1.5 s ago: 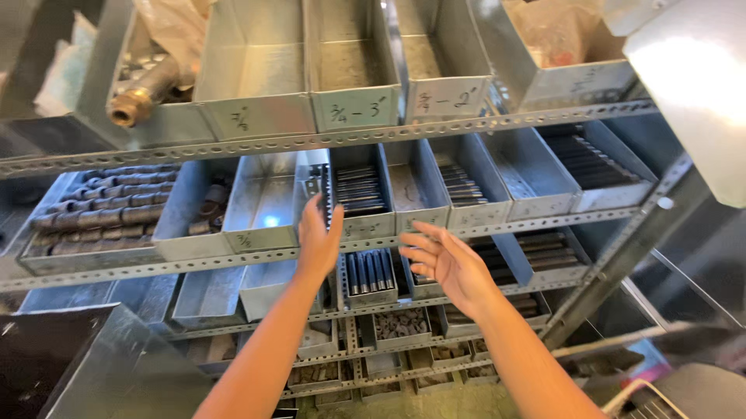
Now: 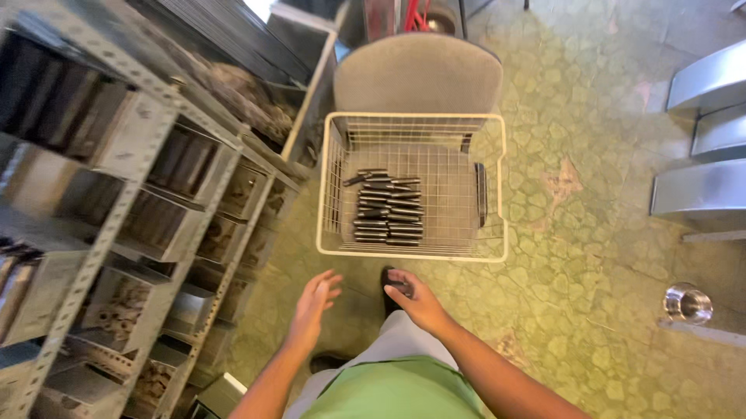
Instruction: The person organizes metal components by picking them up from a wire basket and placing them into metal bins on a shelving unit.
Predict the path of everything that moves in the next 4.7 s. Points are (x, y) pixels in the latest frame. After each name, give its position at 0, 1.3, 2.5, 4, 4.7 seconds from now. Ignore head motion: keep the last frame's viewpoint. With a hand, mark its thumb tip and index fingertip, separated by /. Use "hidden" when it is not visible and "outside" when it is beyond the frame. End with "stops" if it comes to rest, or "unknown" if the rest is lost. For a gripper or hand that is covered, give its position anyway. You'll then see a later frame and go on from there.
black threaded pipe nipple: hidden (407, 219) outside hidden hidden
left hand: (321, 286)/(332, 273) (397, 235)/(386, 226) (137, 393)/(137, 407) outside outside
right hand: (390, 287)/(390, 272) (418, 231)/(421, 222) (185, 347)/(184, 336) outside outside

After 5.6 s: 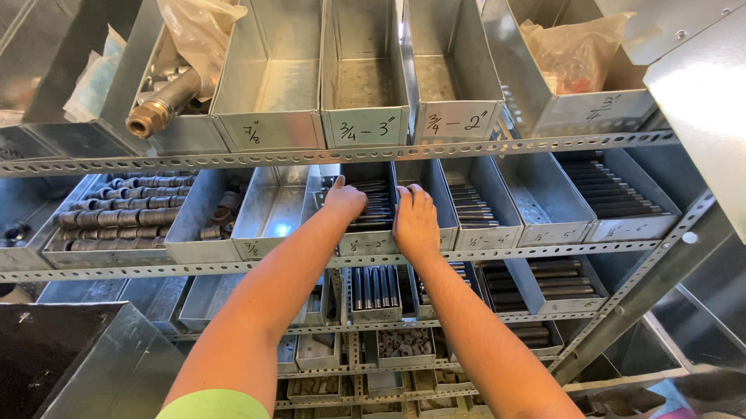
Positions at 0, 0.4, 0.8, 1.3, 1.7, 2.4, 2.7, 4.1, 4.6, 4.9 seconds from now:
left hand: (355, 202)/(358, 208) (355, 208)/(358, 211) (345, 234)/(347, 214) (308, 368)/(311, 344) outside/(377, 406) outside outside outside outside outside
right hand: (401, 205)/(399, 188) (401, 205)/(401, 187) (403, 208)/(405, 192) (403, 307)/(415, 266) outside/(451, 418) outside outside outside outside outside

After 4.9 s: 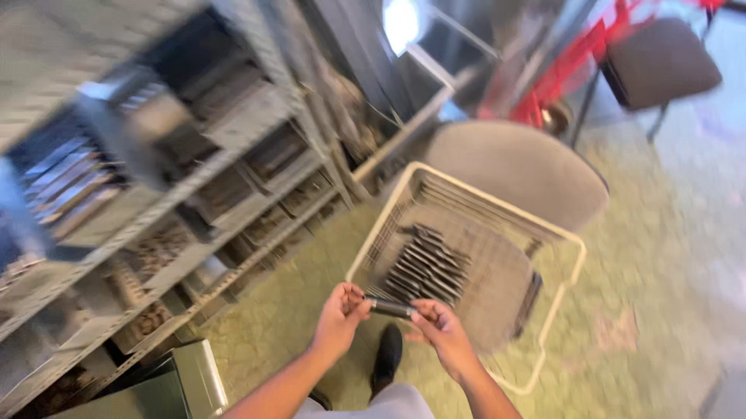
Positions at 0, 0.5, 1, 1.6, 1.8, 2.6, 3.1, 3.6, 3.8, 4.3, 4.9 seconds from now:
black threaded pipe nipple: (389, 307) (243, 341) (43, 417) outside outside outside outside outside outside outside hidden
left hand: (368, 300)/(361, 294) (212, 343)/(202, 355) outside outside outside outside outside outside outside outside outside
right hand: (415, 313)/(415, 303) (273, 340)/(270, 324) (65, 417)/(78, 393) outside outside outside outside outside outside outside (24, 390)/(35, 338)

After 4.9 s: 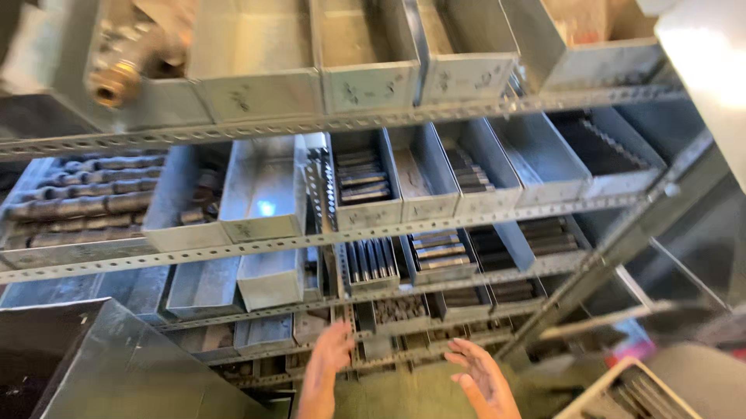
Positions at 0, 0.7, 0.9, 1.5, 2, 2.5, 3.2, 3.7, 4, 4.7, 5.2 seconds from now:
black threaded pipe nipple: hidden hidden hidden outside outside outside outside outside (457, 412) (393, 334) (397, 188)
left hand: (344, 341)/(344, 316) outside/(501, 412) outside outside outside outside outside (498, 417)/(482, 416) (437, 408)/(422, 416) (370, 328)/(355, 334) (356, 215)/(340, 214)
right hand: (463, 374)/(457, 340) outside outside outside outside outside outside outside/(554, 415) outside/(479, 408) (409, 353)/(401, 337) (412, 204)/(414, 186)

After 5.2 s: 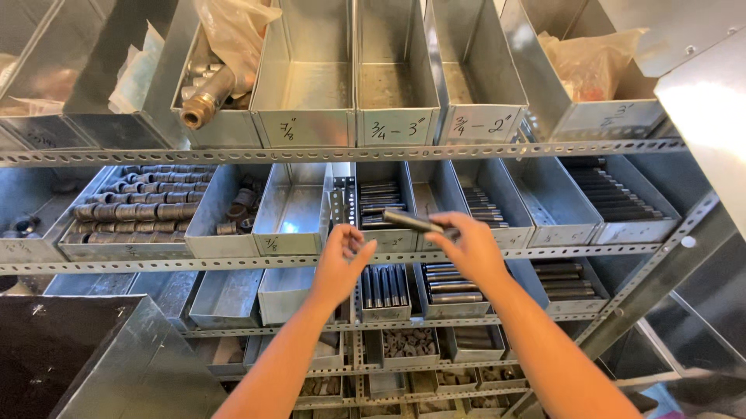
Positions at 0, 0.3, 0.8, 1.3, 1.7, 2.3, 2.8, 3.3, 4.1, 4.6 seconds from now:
black threaded pipe nipple: (414, 222) (392, 190) (379, 188) (376, 190) (376, 189) hidden hidden hidden hidden hidden
left hand: (374, 243)/(359, 241) (375, 199)/(365, 198) (359, 191)/(352, 187) (351, 198)/(350, 196) (353, 199)/(349, 197) (359, 283)/(360, 271) outside/(425, 418) outside outside outside
right hand: (426, 237)/(429, 221) (406, 197)/(408, 184) (390, 194)/(390, 181) (391, 186)/(390, 190) (397, 190)/(392, 194) (446, 325)/(442, 307) outside outside outside outside

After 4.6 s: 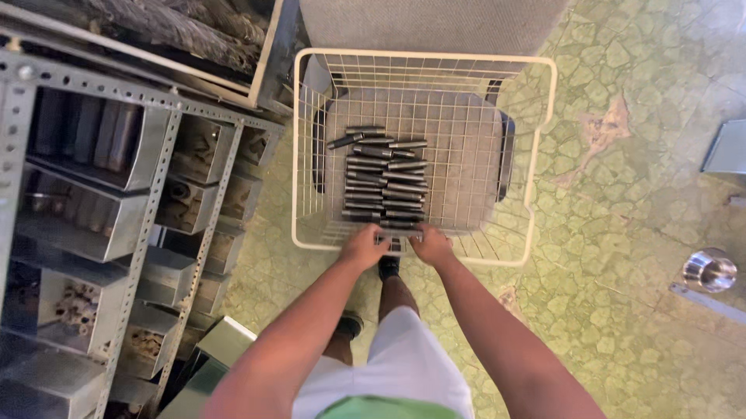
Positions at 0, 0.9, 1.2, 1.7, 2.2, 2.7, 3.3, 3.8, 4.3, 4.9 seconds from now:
black threaded pipe nipple: (400, 227) (408, 222) (355, 264) (188, 394) outside outside outside outside outside outside
left hand: (390, 238)/(381, 231) (395, 232)/(389, 217) (341, 275)/(335, 271) outside/(176, 410) outside outside outside outside outside outside
right hand: (410, 235)/(413, 225) (423, 228)/(424, 216) (372, 257)/(368, 241) (212, 376)/(198, 356) outside outside outside outside outside outside

